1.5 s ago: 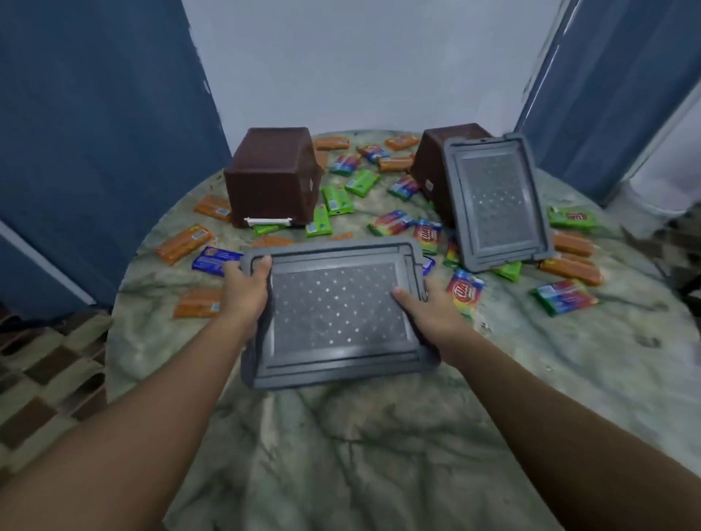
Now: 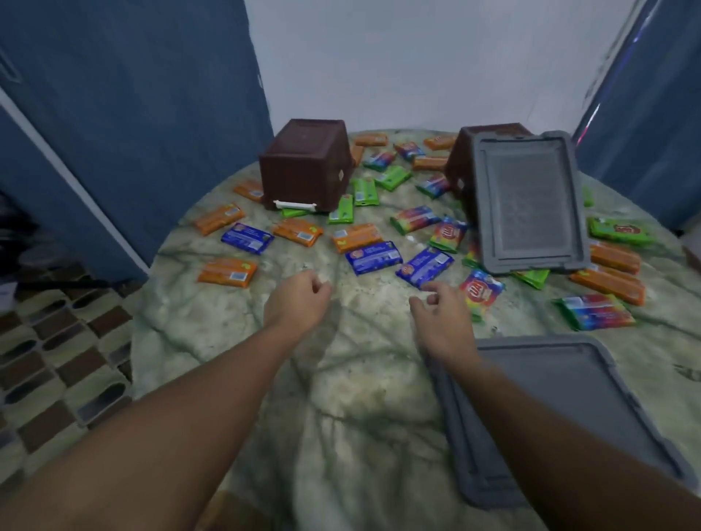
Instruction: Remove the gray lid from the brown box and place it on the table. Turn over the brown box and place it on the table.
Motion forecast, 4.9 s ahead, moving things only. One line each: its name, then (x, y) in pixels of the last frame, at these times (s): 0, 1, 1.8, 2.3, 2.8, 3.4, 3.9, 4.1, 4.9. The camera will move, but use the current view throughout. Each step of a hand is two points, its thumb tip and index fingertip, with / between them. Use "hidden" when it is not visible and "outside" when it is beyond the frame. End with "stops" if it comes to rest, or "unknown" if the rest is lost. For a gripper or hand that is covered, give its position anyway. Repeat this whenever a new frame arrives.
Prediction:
brown plastic box: (307, 164) (307, 164) (300, 155) (305, 162) (274, 275) (289, 313) (278, 328) (275, 327) (277, 349)
left hand: (326, 281)/(316, 297) (239, 172)/(237, 180) (259, 139)/(277, 155) (241, 153)/(251, 171) (214, 194)/(253, 218) (253, 246)/(232, 185) (204, 271)/(188, 268) (195, 259)/(182, 276) (200, 235)/(193, 240)
right hand: (412, 300)/(420, 291) (318, 175)/(315, 178) (320, 156)/(339, 158) (363, 188)/(333, 201) (363, 232)/(328, 264) (315, 244)/(298, 227) (333, 292)/(356, 270) (331, 283)/(356, 263) (276, 240)/(290, 244)

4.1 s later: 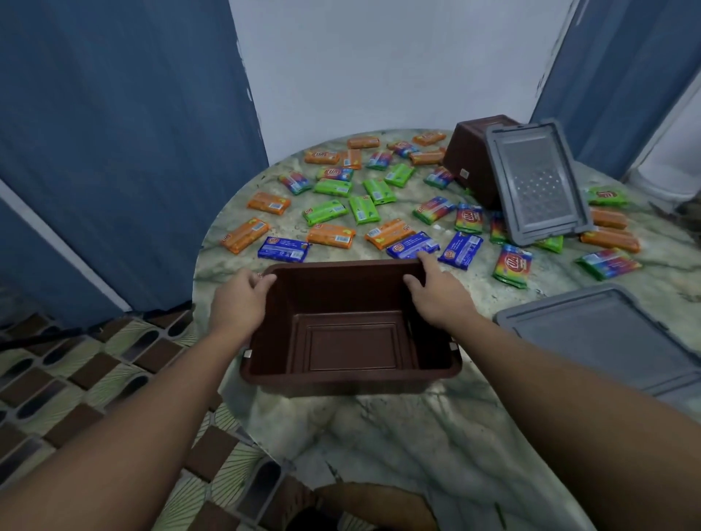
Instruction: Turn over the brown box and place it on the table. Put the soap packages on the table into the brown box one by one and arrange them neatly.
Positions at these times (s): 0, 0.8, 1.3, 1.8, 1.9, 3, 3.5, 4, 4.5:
brown plastic box: (350, 326) (357, 346) stops
orange soap package: (274, 282) (274, 282) (274, 282) (266, 273) (267, 273) (325, 287) (341, 332) (346, 322) (338, 327)
blue soap package: (284, 250) (284, 250) (284, 250) (274, 244) (273, 246) (362, 279) (370, 334) stops
left hand: (270, 272)/(261, 291) (265, 249)/(260, 254) (268, 294)/(275, 267) (264, 291)/(265, 264) (266, 292)/(268, 264) (328, 317)/(319, 273) (333, 351)/(340, 314) (341, 327)/(347, 314) (332, 316)/(347, 302)
right hand: (408, 273)/(420, 252) (349, 241)/(355, 245) (298, 250)/(294, 242) (283, 261)/(288, 251) (288, 264)/(286, 246) (356, 305)/(375, 270) (378, 351)/(376, 317) (383, 350)/(381, 314) (381, 348)/(383, 312)

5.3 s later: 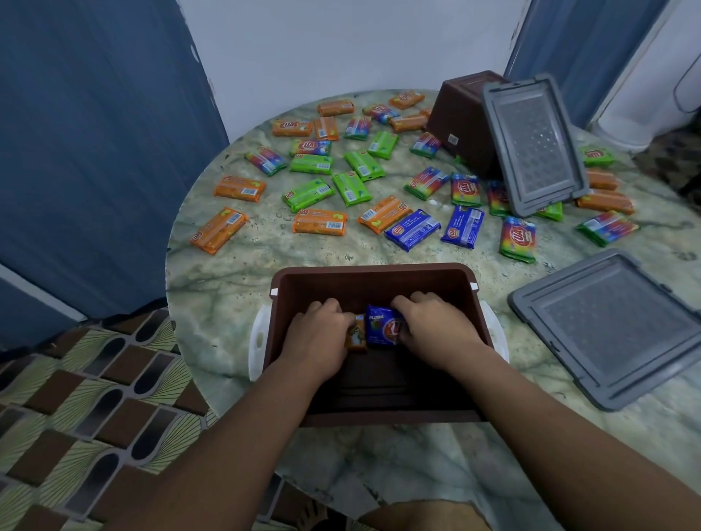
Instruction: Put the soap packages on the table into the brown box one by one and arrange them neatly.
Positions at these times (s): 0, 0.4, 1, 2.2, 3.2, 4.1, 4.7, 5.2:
brown plastic box: (378, 345) (378, 345) (378, 345) (260, 278) (248, 273) stops
orange soap package: (355, 333) (355, 333) (232, 266) stops
blue soap package: (384, 326) (380, 332) (272, 268) stops
orange soap package: (220, 229) (220, 229) (220, 229) (220, 229) (220, 229) (243, 192) (233, 211) (246, 293)
orange soap package: (320, 222) (320, 222) (320, 222) (320, 222) (320, 222) (294, 207) (280, 220) (283, 298)
left hand: (344, 338)/(355, 315) (345, 337)/(356, 315) (310, 297)/(272, 280) (192, 234)/(181, 231) (222, 186)/(219, 191) (251, 216)/(243, 184) (242, 242)/(234, 191) (237, 320)/(250, 276)
right hand: (398, 323)/(393, 302) (387, 337)/(388, 314) (444, 289)/(463, 285) (338, 241)/(344, 234) (282, 198)/(291, 195) (283, 222)/(304, 198) (265, 240)/(288, 202) (286, 314)/(284, 268)

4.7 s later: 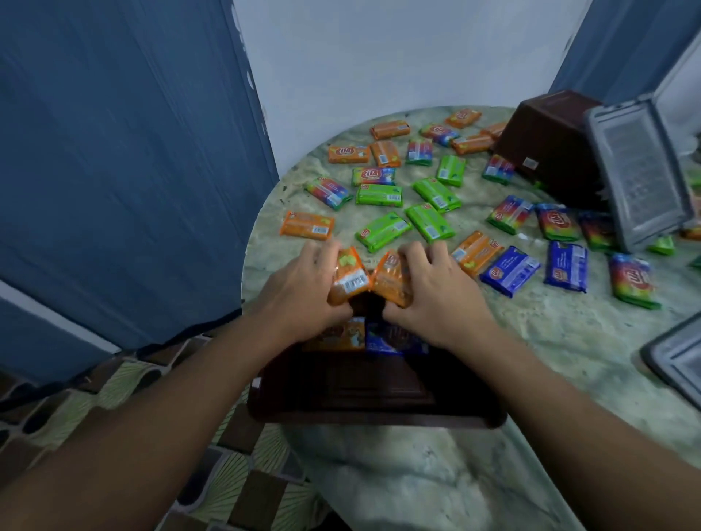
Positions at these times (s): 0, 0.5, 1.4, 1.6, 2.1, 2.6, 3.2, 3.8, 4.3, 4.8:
orange soap package: (348, 276) (353, 359) (356, 353) (357, 354) (356, 365) (352, 368) (354, 369) (355, 368) (355, 368) (299, 302)
orange soap package: (391, 278) (385, 358) (390, 363) (388, 363) (389, 364) (389, 364) (387, 342) (399, 362) (390, 367) (382, 348)
left hand: (356, 308)/(342, 248) (346, 395)/(354, 341) (347, 346)/(356, 327) (347, 341)/(357, 320) (346, 391)/(357, 339) (335, 396)/(348, 340) (345, 387)/(349, 353) (346, 393)/(352, 354) (347, 387)/(351, 352) (324, 297)/(295, 263)
right hand: (383, 307)/(404, 259) (399, 385)/(389, 329) (402, 392)/(391, 329) (402, 393)/(390, 329) (401, 391)/(389, 329) (401, 392)/(390, 329) (386, 364)/(396, 355) (399, 352)/(388, 345) (391, 385)/(377, 348) (435, 299)/(461, 267)

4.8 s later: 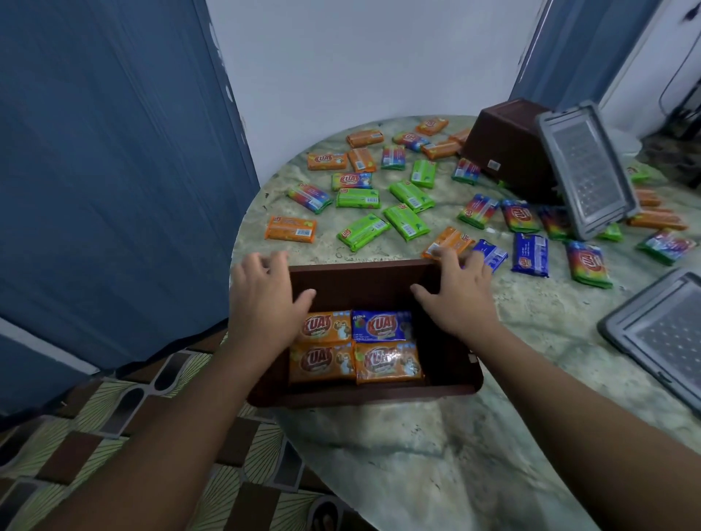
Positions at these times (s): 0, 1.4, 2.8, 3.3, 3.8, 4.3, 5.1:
brown plastic box: (365, 334) (319, 274) (314, 269) stops
orange soap package: (291, 229) (291, 229) (307, 232) (313, 186) (297, 246) (304, 268) (300, 266)
green soap package: (363, 231) (363, 231) (357, 238) (349, 192) (341, 255) (348, 280) (352, 282)
left hand: (312, 289)/(283, 259) (256, 241)/(257, 214) (297, 231)/(303, 220) (312, 206)/(306, 172) (291, 264)/(295, 226) (301, 274)/(313, 247) (300, 248)/(309, 248)
right hand: (415, 287)/(436, 256) (391, 249)/(392, 222) (360, 238)/(350, 220) (328, 200)/(351, 174) (322, 267)/(334, 228) (334, 285)/(336, 247) (336, 285)/(338, 246)

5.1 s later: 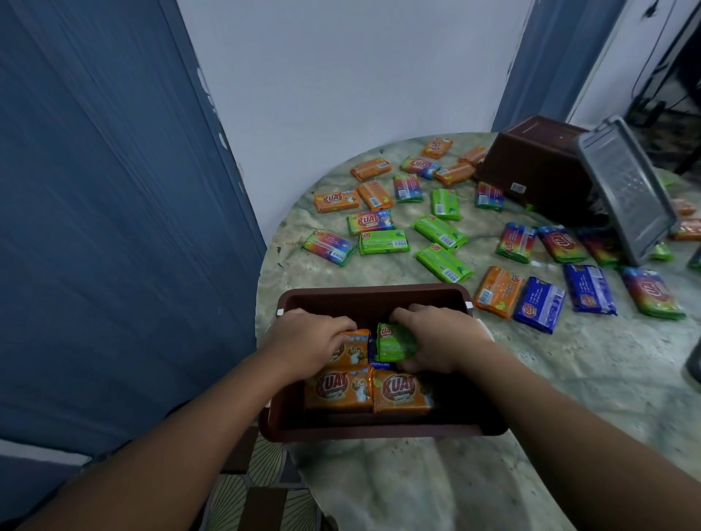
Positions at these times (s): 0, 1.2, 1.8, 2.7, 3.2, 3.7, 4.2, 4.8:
brown plastic box: (380, 362) (380, 362) (380, 362) (381, 361) (361, 320) (349, 300) (350, 299) (357, 316)
orange soap package: (349, 348) (351, 347) (353, 347) (324, 287) stops
green soap package: (394, 342) (397, 346) (391, 348) (392, 319) stops
rainbow soap package: (329, 246) (329, 246) (329, 246) (329, 246) (329, 246) (329, 246) (335, 246) (343, 246)
left hand: (350, 328)/(355, 322) (343, 350)/(349, 336) (345, 349)/(355, 332) (328, 303)/(309, 288) (324, 267)/(308, 250) (323, 248)/(310, 233) (326, 241)/(325, 233) (330, 244)/(346, 231)
right hand: (398, 367)/(388, 315) (387, 331)/(387, 331) (388, 342)/(382, 327) (417, 296)/(419, 282) (403, 269)/(407, 256) (396, 257)/(403, 245) (383, 245)/(400, 249) (376, 248)/(382, 231)

